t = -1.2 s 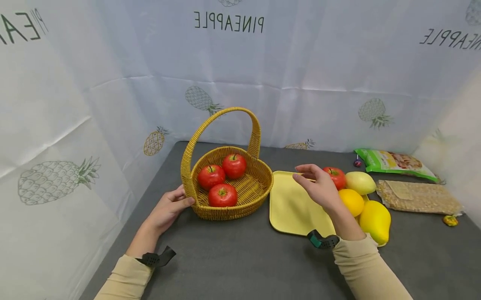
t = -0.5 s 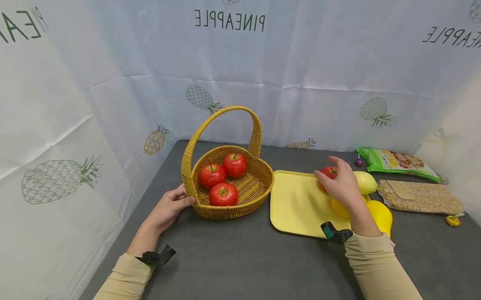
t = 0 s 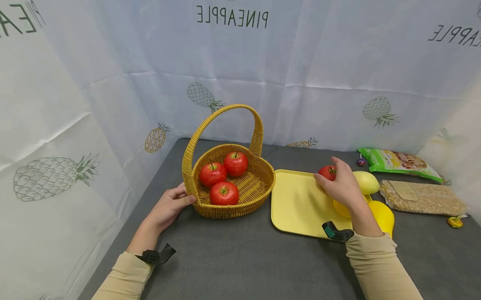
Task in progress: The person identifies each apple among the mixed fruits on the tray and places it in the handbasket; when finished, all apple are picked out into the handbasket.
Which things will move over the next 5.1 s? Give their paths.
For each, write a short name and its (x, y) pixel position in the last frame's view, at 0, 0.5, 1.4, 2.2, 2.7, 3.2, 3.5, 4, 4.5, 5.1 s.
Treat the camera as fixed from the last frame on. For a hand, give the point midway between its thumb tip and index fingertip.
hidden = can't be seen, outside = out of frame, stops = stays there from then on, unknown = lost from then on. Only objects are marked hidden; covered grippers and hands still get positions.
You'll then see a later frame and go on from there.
red apple: (328, 176) (327, 177) (309, 180) (297, 187) (292, 193) (292, 194) (294, 186) (293, 180) (279, 171) (266, 175)
right hand: (326, 166) (331, 171) (314, 171) (299, 179) (294, 188) (291, 190) (294, 184) (294, 176) (280, 169) (265, 169)

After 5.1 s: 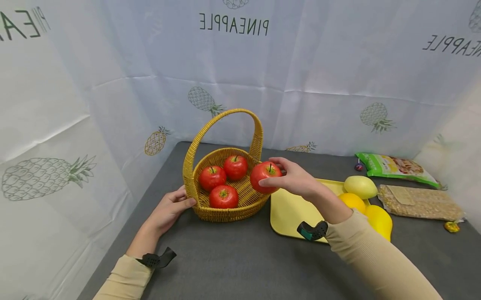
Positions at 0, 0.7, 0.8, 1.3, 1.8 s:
red apple: (266, 178) (255, 181) (254, 182) (251, 188) (250, 190)
right hand: (265, 172) (252, 179) (249, 181) (247, 188) (245, 184)

